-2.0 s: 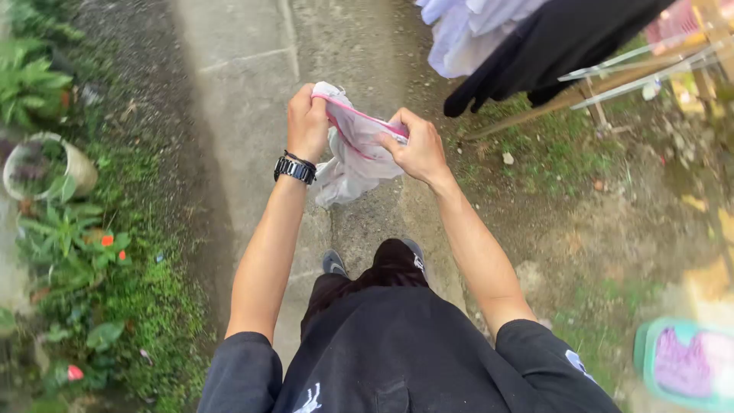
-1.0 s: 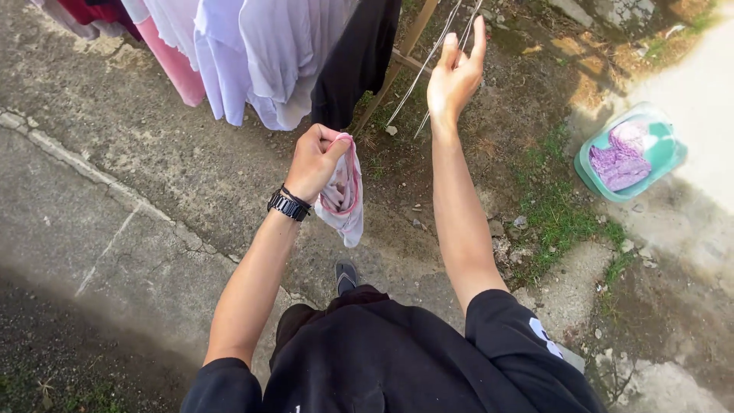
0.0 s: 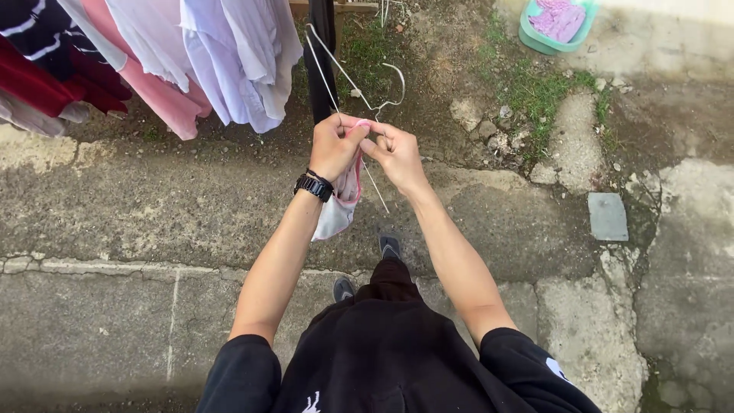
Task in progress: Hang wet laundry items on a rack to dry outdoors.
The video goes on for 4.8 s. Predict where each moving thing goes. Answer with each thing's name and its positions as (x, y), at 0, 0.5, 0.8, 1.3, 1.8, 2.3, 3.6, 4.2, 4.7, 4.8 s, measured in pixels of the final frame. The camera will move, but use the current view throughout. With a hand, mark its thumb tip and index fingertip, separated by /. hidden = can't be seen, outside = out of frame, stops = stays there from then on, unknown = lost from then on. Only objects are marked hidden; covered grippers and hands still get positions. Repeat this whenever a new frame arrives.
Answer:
white shirt with pink trim: (342, 189) (385, 183) (417, 168) (419, 153) (376, 153) (402, 171) (372, 166) (382, 170) (405, 148) (406, 143)
white wire hanger: (356, 115) (459, 86) (534, 112) (495, 131) (465, 168) (448, 141) (475, 84) (384, 90) (397, 85) (398, 82)
left hand: (365, 127)/(363, 127) (334, 157)/(331, 133) (360, 138)/(343, 134) (413, 77)/(414, 86) (382, 71)/(389, 74) (442, 105)/(452, 98) (428, 63)/(425, 60) (352, 79)/(351, 80) (367, 81)/(366, 82) (367, 82)/(366, 84)
right hand: (364, 142)/(364, 124) (478, 95)/(487, 102) (529, 113)/(540, 104) (516, 142)/(518, 130) (504, 176)/(495, 161) (481, 132)/(474, 125) (376, 177)/(384, 138) (458, 134)/(456, 122) (490, 99)/(496, 97) (483, 105)/(490, 103)

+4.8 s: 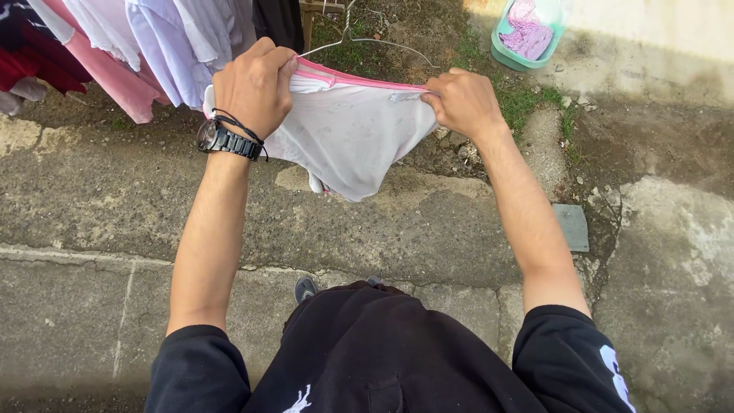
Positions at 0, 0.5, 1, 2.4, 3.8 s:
white shirt with pink trim: (344, 128) (337, 141) (352, 149) (362, 141) (355, 125)
white wire hanger: (344, 72) (345, 95) (358, 80) (362, 86) (450, 69)
left hand: (292, 59)/(292, 62) (302, 81)/(300, 85) (312, 66)/(312, 68) (319, 70)/(318, 71) (234, 49)/(240, 33)
right hand: (425, 97)/(432, 96) (418, 115)/(423, 109) (415, 66)/(428, 69) (430, 83)/(431, 84) (496, 58)/(487, 63)

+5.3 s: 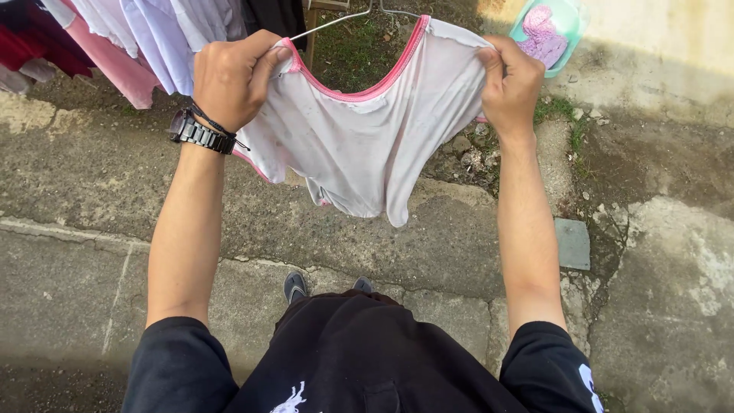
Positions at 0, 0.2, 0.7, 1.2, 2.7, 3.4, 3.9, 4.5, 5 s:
white shirt with pink trim: (365, 135) (352, 126) (334, 140) (373, 140) outside outside outside (322, 175) (322, 175)
white wire hanger: (373, 48) (342, 36) (353, 65) (406, 63) outside outside outside outside outside
left hand: (286, 50)/(284, 53) (238, 38)/(239, 45) (262, 47)/(260, 49) (311, 59)/(307, 52) outside outside outside outside outside
right hand: (481, 45)/(479, 43) (478, 60)/(477, 58) (435, 74)/(434, 74) (505, 62)/(502, 79) outside outside outside outside outside

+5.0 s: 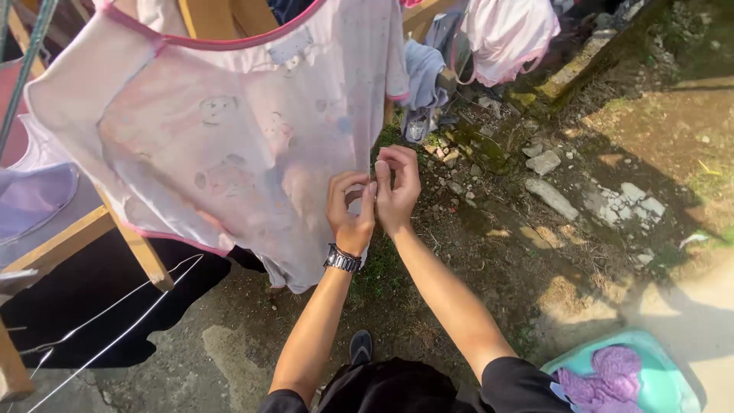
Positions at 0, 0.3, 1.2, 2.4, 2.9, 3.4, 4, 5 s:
lilac leopard-print garment: (596, 396) (596, 396) (596, 396) (596, 396) (532, 394) outside outside outside
left hand: (372, 186)/(365, 176) (419, 229)/(419, 226) outside (480, 409)/(477, 407) (477, 385)/(475, 389) outside outside outside
right hand: (379, 162)/(383, 153) (430, 229)/(428, 224) outside (466, 398)/(483, 384) (489, 400)/(487, 400) outside outside outside

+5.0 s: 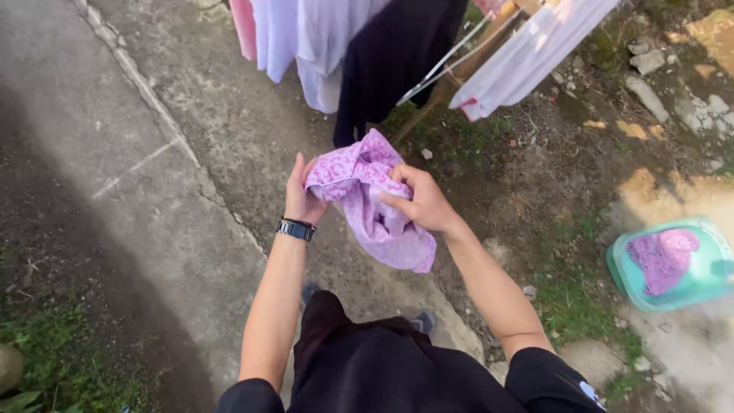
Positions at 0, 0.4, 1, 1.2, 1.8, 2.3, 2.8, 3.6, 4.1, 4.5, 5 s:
lilac leopard-print garment: (373, 197) (244, 139) (195, 82) (179, 58) (175, 9) (215, 71) (204, 112) (184, 22) (157, 26) (197, 36) (174, 82)
left hand: (299, 154)/(332, 152) (238, 115)/(139, 72) (135, 49)/(114, 45) (110, 42)/(116, 23) outside outside (131, 21)/(159, 26) outside (129, 14)/outside outside (124, 11)/outside
right hand: (379, 186)/(401, 179) (231, 86)/(224, 74) outside outside outside (215, 40)/(209, 27) (181, 48)/(169, 41) (208, 0)/outside outside outside (184, 62)/(165, 57)

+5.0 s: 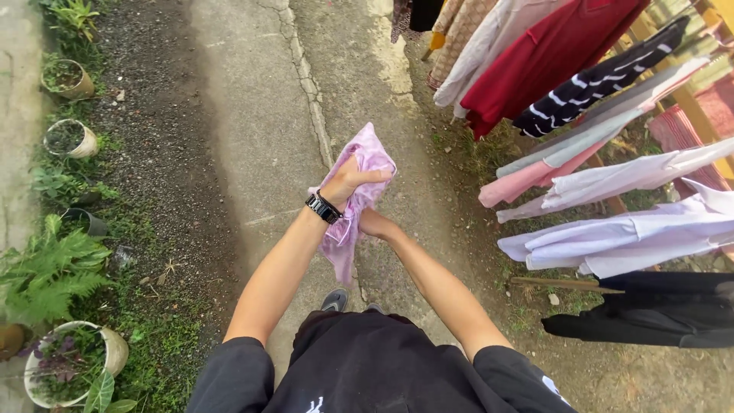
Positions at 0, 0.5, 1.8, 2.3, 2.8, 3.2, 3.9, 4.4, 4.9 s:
lilac leopard-print garment: (353, 195) (347, 196) (283, 143) (301, 116) (288, 97) (281, 119) (287, 145) (293, 154) (333, 152)
left hand: (384, 175)/(384, 157) (378, 212)/(375, 187) (294, 126)/(299, 123) (277, 86)/(295, 65) (271, 74)/(291, 53) (274, 79)/(303, 57) (250, 114)/(284, 98) (281, 116)/(306, 124) (300, 93)/(325, 98)
right hand: (377, 188)/(360, 176) (375, 201)/(337, 168) (401, 76)/(384, 93) (316, 167)/(315, 168) (311, 148)/(313, 133) (265, 165)/(279, 136) (280, 134)/(295, 121) (312, 158)/(326, 144) (392, 206)/(389, 201)

